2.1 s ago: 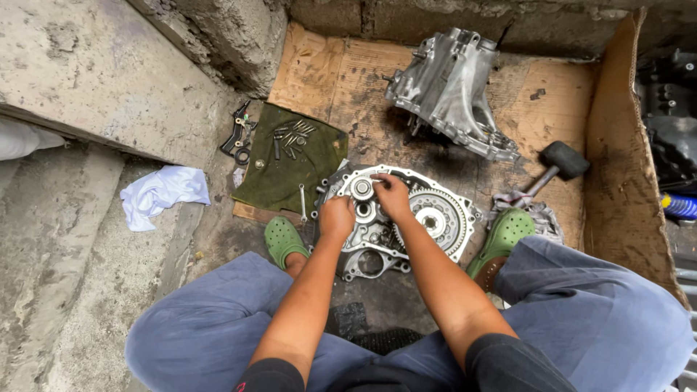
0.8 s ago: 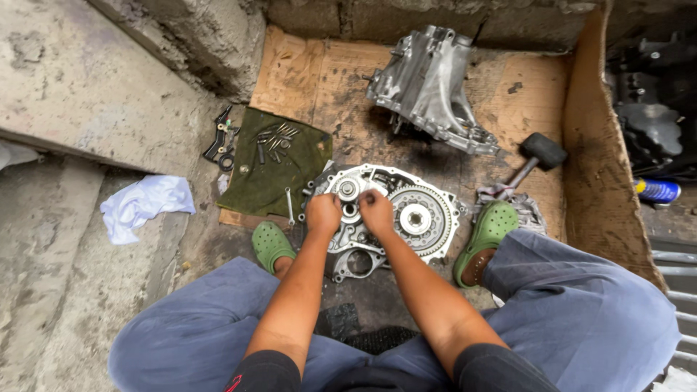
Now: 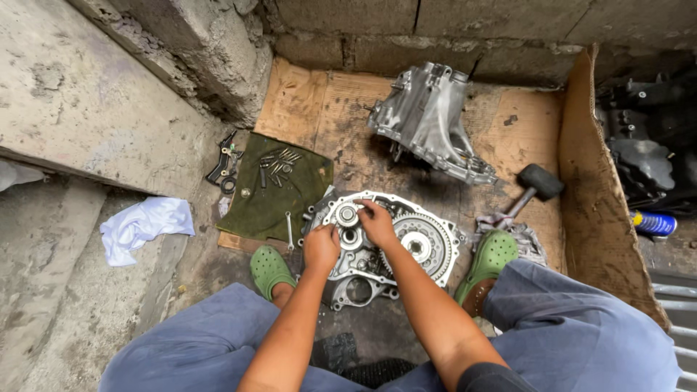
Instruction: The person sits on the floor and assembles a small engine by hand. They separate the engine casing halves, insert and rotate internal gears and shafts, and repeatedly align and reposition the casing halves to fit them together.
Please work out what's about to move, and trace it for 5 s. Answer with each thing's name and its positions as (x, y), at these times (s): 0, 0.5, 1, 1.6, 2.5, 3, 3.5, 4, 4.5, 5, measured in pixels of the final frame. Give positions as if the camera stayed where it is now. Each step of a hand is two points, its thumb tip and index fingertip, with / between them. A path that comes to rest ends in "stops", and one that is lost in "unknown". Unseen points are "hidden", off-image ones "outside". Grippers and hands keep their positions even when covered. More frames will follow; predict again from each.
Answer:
right hand: (356, 209)/(353, 199) (366, 224)/(366, 224) (357, 204)/(356, 198) (367, 213)/(366, 219) (359, 214)/(360, 210) (358, 206)/(356, 197) (363, 212)/(362, 202) (369, 206)/(367, 206) (374, 210)/(375, 211) (365, 211)/(368, 202)

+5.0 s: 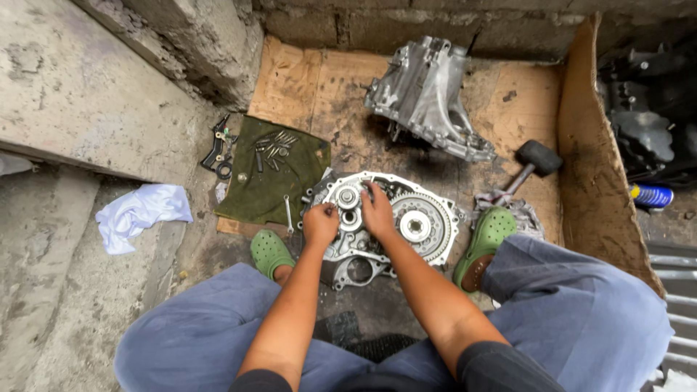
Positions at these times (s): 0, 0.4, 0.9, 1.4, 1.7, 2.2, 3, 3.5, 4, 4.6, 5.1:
left hand: (336, 208)/(332, 205) (335, 209)/(333, 204) (334, 212)/(332, 205) (338, 208)/(335, 203) (346, 209)/(343, 206) (353, 209)/(350, 209) (356, 206)/(350, 208) (359, 206)/(354, 206) (357, 203)/(352, 204) (332, 198)/(332, 196) (247, 140)/(243, 133)
right hand: (363, 192)/(366, 184) (360, 190)/(362, 176) (353, 198)/(357, 190) (359, 207)/(363, 208) (359, 190)/(358, 182) (362, 184)/(362, 179) (375, 197)/(372, 199) (369, 188)/(369, 191) (366, 195)/(365, 197) (396, 240)/(399, 237) (388, 236)/(391, 234)

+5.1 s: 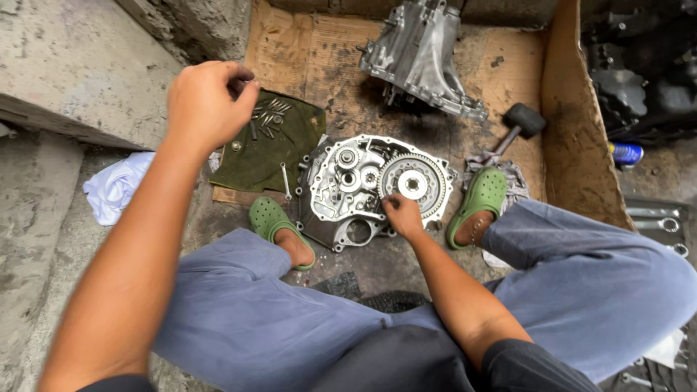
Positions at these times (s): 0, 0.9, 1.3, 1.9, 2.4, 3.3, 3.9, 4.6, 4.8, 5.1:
silver bell-shaped casing half with gear shafts: (418, 59) (418, 59) (418, 59) (418, 59) (418, 59) (418, 83) (425, 76) (468, 87) stops
left hand: (251, 90)/(246, 84) (245, 164)/(239, 146) (243, 169)/(235, 151) (244, 172)/(237, 153) (253, 163)/(246, 138) (353, 63)/(364, 71) (346, 58)/(361, 61) (430, 16)/(423, 41) (423, 38)/(427, 41) (427, 60)/(421, 36)
right hand: (384, 200)/(386, 199) (389, 209)/(390, 208) (387, 209)/(389, 209) (388, 210)/(390, 210) (429, 158)/(429, 143) (463, 146)/(474, 124) (455, 139)/(472, 125) (490, 153)/(494, 152) (493, 157)/(498, 151) (492, 156)/(488, 156)

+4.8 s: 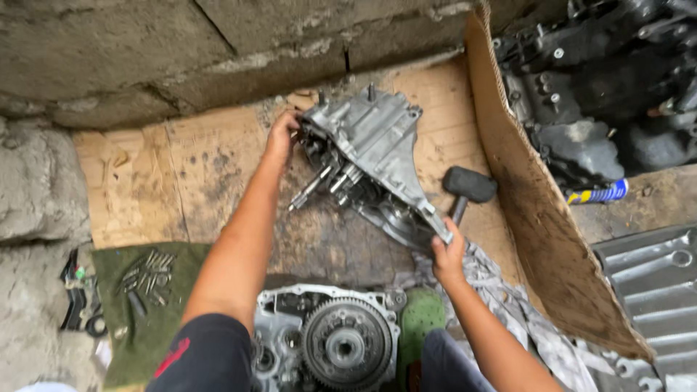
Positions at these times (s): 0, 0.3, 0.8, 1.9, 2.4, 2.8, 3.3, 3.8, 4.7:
silver bell-shaped casing half with gear shafts: (368, 161) (368, 160) (372, 162) (349, 246) (349, 248) (336, 243) (347, 239) (335, 237) (323, 237)
left hand: (298, 114)/(306, 110) (317, 132)/(300, 102) (320, 141)/(318, 128) (256, 233)/(249, 237) (269, 222)/(250, 221) (263, 206)/(259, 201) (272, 207)/(265, 204) (258, 213)/(252, 214) (177, 255)/(158, 225)
right hand: (434, 238)/(440, 216) (431, 239)/(431, 224) (444, 251)/(441, 232) (439, 209)/(414, 219) (436, 218)/(432, 227) (442, 216)/(434, 239) (446, 214)/(441, 233) (426, 189)/(426, 204) (426, 191)/(436, 189)

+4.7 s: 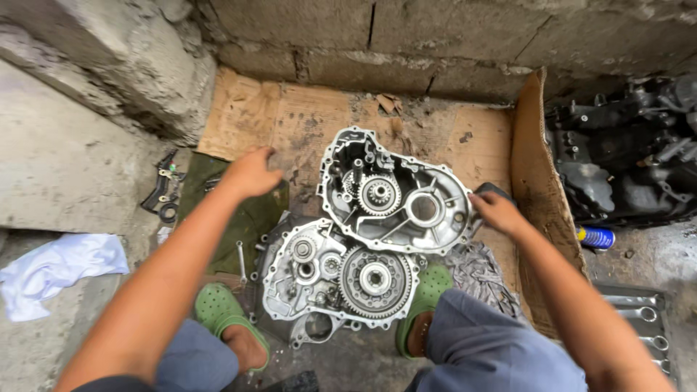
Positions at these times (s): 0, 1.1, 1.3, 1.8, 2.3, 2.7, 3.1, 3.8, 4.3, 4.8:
left hand: (279, 174)/(270, 151) (182, 303)/(171, 267) (208, 306)/(204, 264) (186, 325)/(191, 270) (173, 326)/(175, 275) (183, 319)/(184, 270) (206, 280)/(205, 263) (295, 251)/(289, 249) stops
right hand: (469, 197)/(473, 202) (330, 259)/(332, 261) (325, 241)/(332, 238) (332, 246)/(340, 250) (325, 253)/(329, 258) (310, 258)/(316, 257) (326, 270)/(325, 274) (299, 276)/(293, 283) (291, 280)/(291, 284) (298, 280)/(300, 281)

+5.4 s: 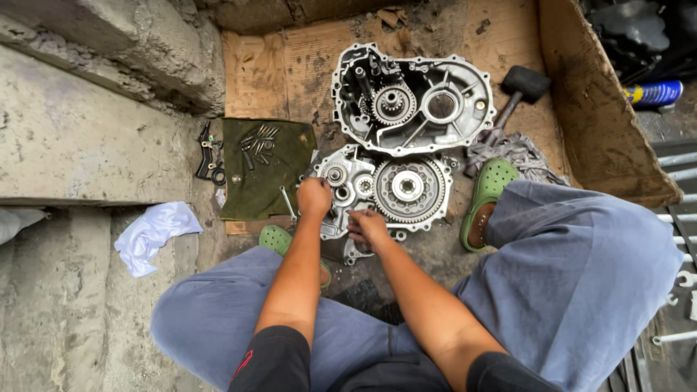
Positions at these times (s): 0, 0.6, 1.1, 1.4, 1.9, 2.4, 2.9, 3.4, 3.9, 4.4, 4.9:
small gear with bearing on top: (334, 174) (334, 174) (334, 174) (334, 174) (334, 174) (334, 174) (334, 174) (334, 174) (339, 169) (343, 163) (349, 159)
left hand: (328, 176)/(325, 179) (324, 182)/(321, 180) (327, 175)/(325, 176) (330, 176)/(325, 177) (326, 181)/(323, 179) (328, 179)/(325, 178) (329, 177)/(326, 178) (334, 182)/(330, 175) (342, 171)/(339, 168) (334, 171)/(333, 161) (336, 177)/(336, 162)
right hand: (346, 208)/(350, 212) (341, 212)/(343, 217) (350, 209)/(353, 213) (352, 203)/(353, 207) (344, 213)/(347, 215) (348, 213)/(349, 217) (346, 210)/(348, 215) outside unknown

